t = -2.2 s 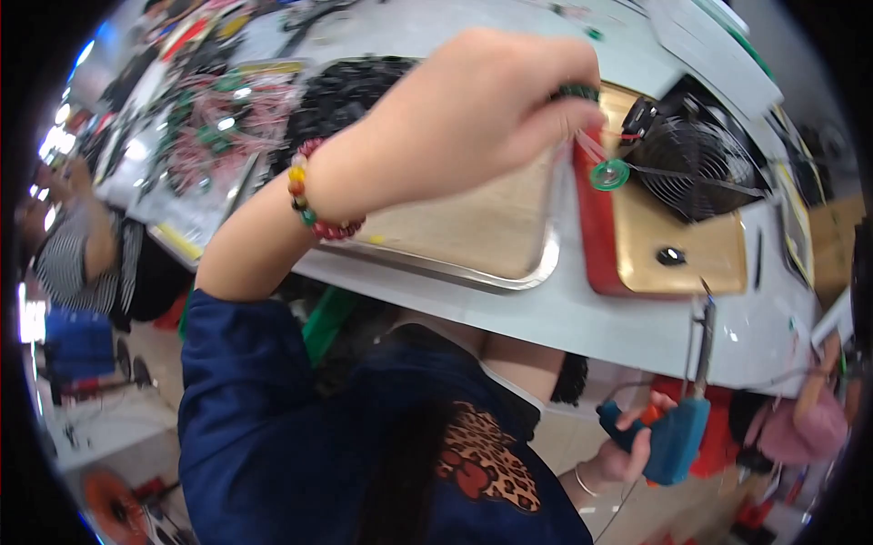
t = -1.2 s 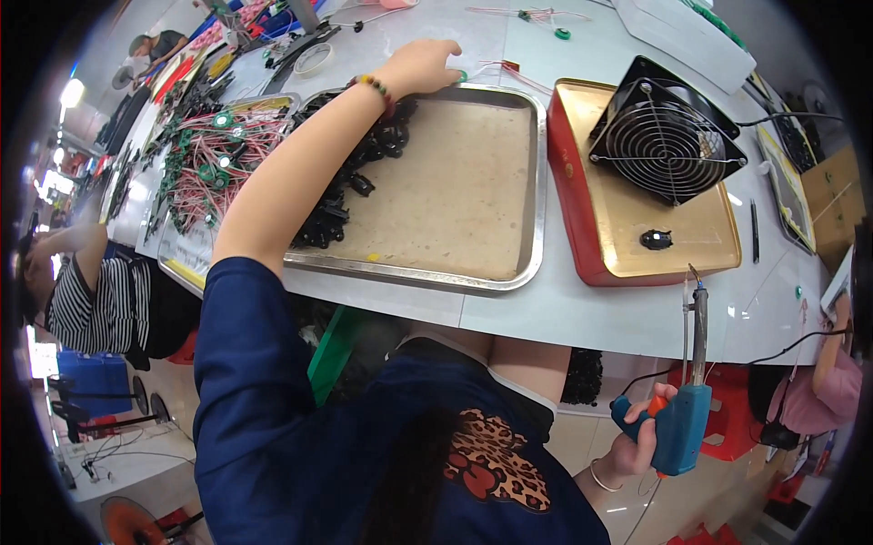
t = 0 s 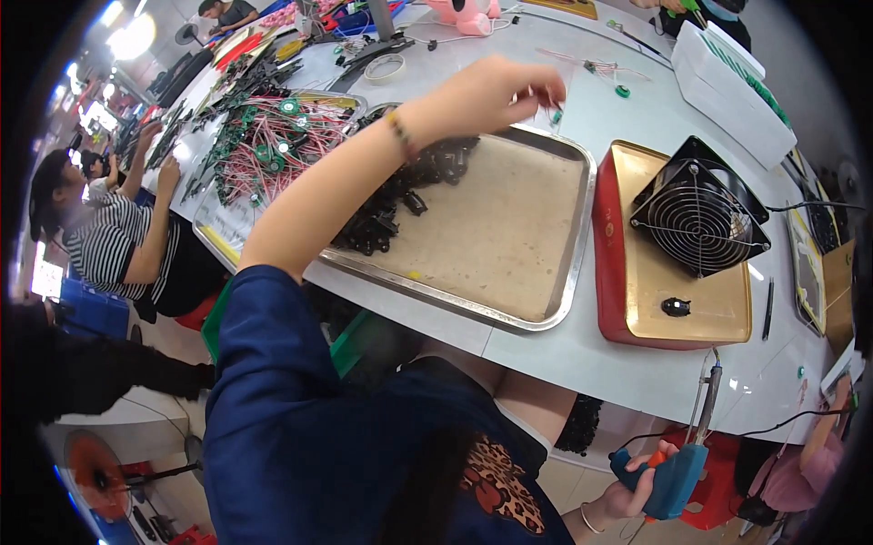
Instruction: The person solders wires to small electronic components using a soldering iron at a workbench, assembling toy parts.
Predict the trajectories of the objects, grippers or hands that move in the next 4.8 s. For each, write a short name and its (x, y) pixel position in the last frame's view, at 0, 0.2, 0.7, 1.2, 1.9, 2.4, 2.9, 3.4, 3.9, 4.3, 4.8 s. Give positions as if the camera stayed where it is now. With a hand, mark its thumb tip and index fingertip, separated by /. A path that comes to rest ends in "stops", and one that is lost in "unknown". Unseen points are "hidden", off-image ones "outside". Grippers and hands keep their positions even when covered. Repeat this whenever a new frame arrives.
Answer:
teal soldering gun: (682, 467) (682, 458) (680, 468) (672, 475) (671, 478) (672, 473) (672, 451) (670, 449) (670, 444) stops
green circuit boards with red wires: (551, 105) (507, 200) (555, 242) (549, 229) (636, 243) (659, 272) (648, 265) stops
left hand: (539, 100)/(556, 97) (499, 186)/(522, 187) (546, 246)/(556, 241) (548, 239)/(549, 226) (641, 260)/(639, 269) (658, 289)/(653, 288) (666, 278)/(642, 277) stops
right hand: (649, 471)/(672, 445) (648, 465)/(672, 438) (646, 471)/(670, 444) (638, 476)/(669, 451) (637, 479)/(668, 453) (637, 475)/(666, 446) (637, 457)/(662, 432) (630, 455)/(661, 433) (631, 446)/(655, 431) (634, 447)/(664, 421) (633, 452)/(662, 426)

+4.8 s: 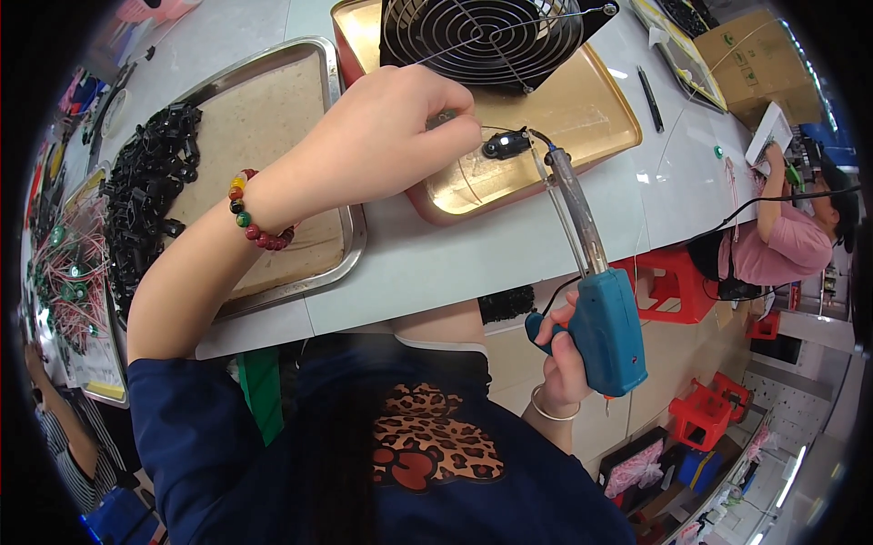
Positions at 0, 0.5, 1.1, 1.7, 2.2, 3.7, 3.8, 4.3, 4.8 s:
teal soldering gun: (607, 305) (605, 304) (601, 305) (613, 312) (619, 320) (598, 305) (599, 305) (607, 312) (613, 315)
green circuit boards with red wires: (441, 119) (442, 119) (445, 120) (443, 119) (443, 118) (435, 138) (437, 138) stops
left hand: (466, 125)/(432, 136) (470, 124)/(438, 137) (470, 127)/(435, 143) (474, 125)/(436, 139) (466, 125)/(434, 142) (455, 139)/(455, 133) (458, 138)/(458, 132) stops
right hand: (558, 338)/(579, 290) (556, 334)/(575, 292) (550, 334)/(574, 284) (565, 340)/(586, 284) (571, 347)/(592, 291) (555, 329)/(559, 311) (556, 332)/(560, 308) (562, 344)/(584, 285) (569, 347)/(586, 290)

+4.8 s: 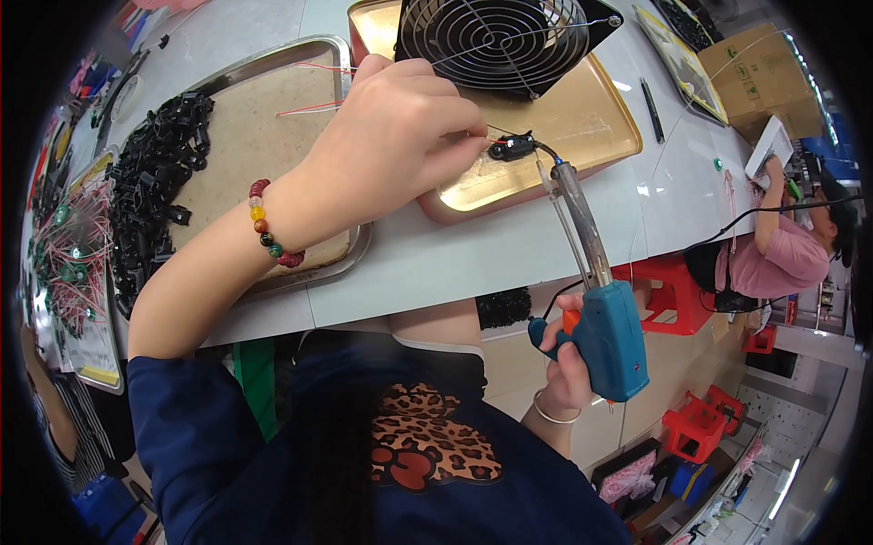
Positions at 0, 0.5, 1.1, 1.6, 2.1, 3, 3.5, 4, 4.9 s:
teal soldering gun: (610, 316) (620, 322) (635, 322) (626, 317) (634, 333) (667, 297) (668, 314) (665, 349) (668, 362)
green circuit boards with red wires: (452, 139) (445, 120) (274, 97) (45, 245) hidden hidden hidden hidden hidden
black plastic switch housing: (511, 147) (511, 147) (286, 70) hidden hidden hidden hidden hidden hidden
left hand: (470, 144)/(467, 133) (460, 126)/(445, 96) (237, 70)/(195, 72) unknown
right hand: (567, 346)/(584, 291) (579, 346)/(596, 296) (599, 341)/(612, 297) (588, 337)/(603, 291) (595, 348)/(616, 304) (623, 313)/(641, 304) (628, 335)/(649, 285) (627, 354)/(649, 314) (641, 359)/(659, 335)

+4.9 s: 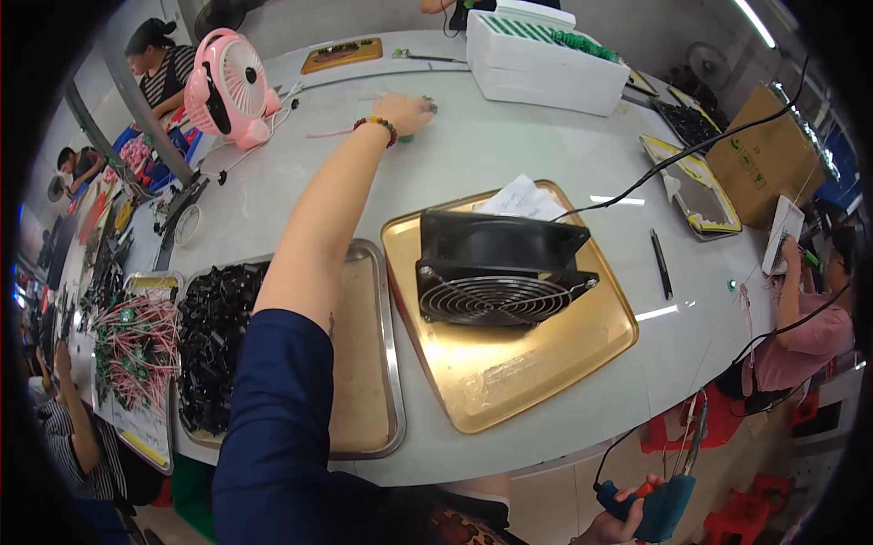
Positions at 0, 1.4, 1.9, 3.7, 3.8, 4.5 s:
teal soldering gun: (670, 499) (560, 442) (511, 448) (413, 507) (414, 505) (443, 491)
cluster of wired green circuit boards: (408, 120) (304, 198) stops
bundle of red-wired small boards: (746, 301) (746, 301) (742, 304) (323, 131) (326, 133) (357, 192)
left hand: (427, 117)/(422, 108) (531, 495)/(548, 468) (508, 490)/(513, 458) (439, 528)/(425, 516) (440, 528)/(426, 515) (450, 520)/(435, 499)
right hand: (642, 501)/(664, 476) outside/(550, 515) (751, 330)/(750, 342) (293, 75)/(333, 81) (296, 78)/(337, 86) (266, 62)/(300, 55)

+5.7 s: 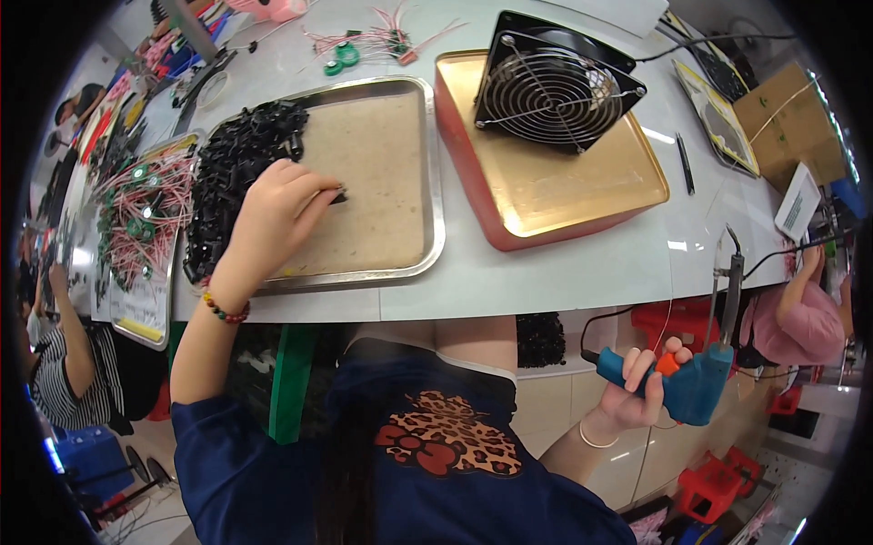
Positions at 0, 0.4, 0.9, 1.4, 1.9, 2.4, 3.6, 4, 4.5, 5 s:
teal soldering gun: (703, 373) (698, 383) (696, 375) (689, 375) (686, 372) (685, 373) (686, 387) (681, 374) stops
black plastic switch housing: (336, 196) (531, 199) (523, 202) (523, 202) (523, 202) (523, 202) (566, 188) stops
black plastic switch housing: hidden hidden hidden (287, 181) (362, 203) (369, 205) hidden (524, 200) stops
left hand: (323, 193)/(330, 182) (523, 207)/(525, 197) (299, 171)/(297, 153) (303, 185)/(302, 174) (379, 195)/(370, 189) (368, 211)/(366, 199) (552, 197)/(548, 186) (333, 72)/(332, 61) (338, 72)/(331, 59) (325, 54)/(317, 55)
right hand: (652, 378)/(682, 349) (649, 379)/(677, 356) (652, 382)/(675, 350) (644, 381)/(669, 349) (641, 379)/(666, 344) (641, 380)/(665, 347) (643, 391)/(668, 363) (638, 383)/(664, 354) stops

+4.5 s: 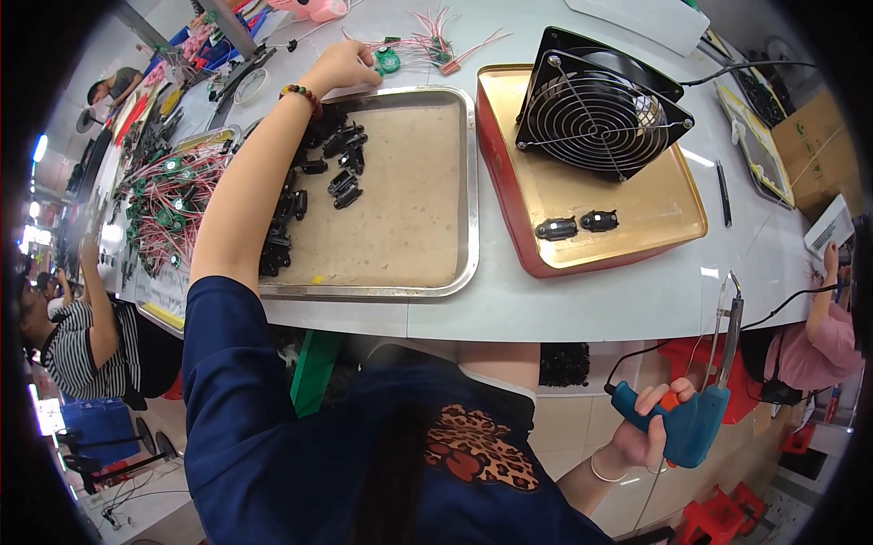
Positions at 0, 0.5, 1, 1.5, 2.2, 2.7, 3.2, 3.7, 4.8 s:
teal soldering gun: (700, 416) (701, 413) (700, 411) (696, 417) (694, 422) (680, 417) (639, 396) (621, 398) (614, 396)
green circuit boards with red wires: (371, 64) (354, 60) (365, 139) (427, 168) (449, 182) (508, 193) (506, 196) (514, 189) (514, 189)
left hand: (377, 78)/(370, 63) (364, 58)/(356, 59) (366, 135)/(366, 122) (422, 180)/(418, 158) (463, 202)/(461, 208) (528, 215)/(515, 214) (515, 217)/(510, 215) (540, 202)/(513, 205) (540, 202)/(513, 204)
right hand: (657, 418)/(685, 393) (659, 417)/(687, 389) (659, 415)/(687, 387) (655, 419)/(683, 393) (653, 423)/(683, 397) (636, 420)/(664, 388) (588, 407)/(612, 365) (572, 402)/(589, 375) (562, 403)/(576, 384)

